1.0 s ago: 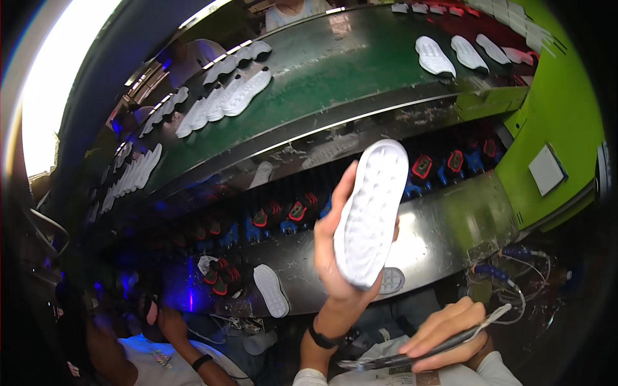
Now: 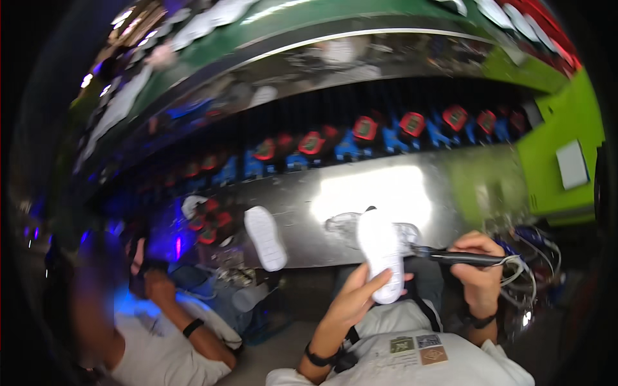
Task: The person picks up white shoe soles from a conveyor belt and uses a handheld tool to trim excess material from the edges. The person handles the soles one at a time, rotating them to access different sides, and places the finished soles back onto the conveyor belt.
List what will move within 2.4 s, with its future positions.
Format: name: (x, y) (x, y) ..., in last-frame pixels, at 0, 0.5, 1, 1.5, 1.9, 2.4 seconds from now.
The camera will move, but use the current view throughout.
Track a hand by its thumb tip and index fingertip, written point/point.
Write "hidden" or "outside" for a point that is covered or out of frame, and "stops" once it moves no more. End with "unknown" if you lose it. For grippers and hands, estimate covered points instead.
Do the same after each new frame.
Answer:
white shoe sole: (380, 255) (346, 271) (421, 263) (362, 221) (367, 224) (358, 274)
black corded pen-like tool: (456, 257) (402, 289) (434, 317) (433, 278) (428, 261) (400, 262)
left hand: (386, 267)/(394, 258) (326, 289)/(353, 270) (393, 257)/(412, 246) (328, 238)/(362, 232) (360, 230)/(371, 223) (333, 279)/(356, 257)
right hand: (455, 270)/(460, 250) (388, 309)/(388, 291) (423, 330)/(422, 318) (423, 290)/(429, 274) (421, 274)/(427, 256) (388, 275)/(392, 258)

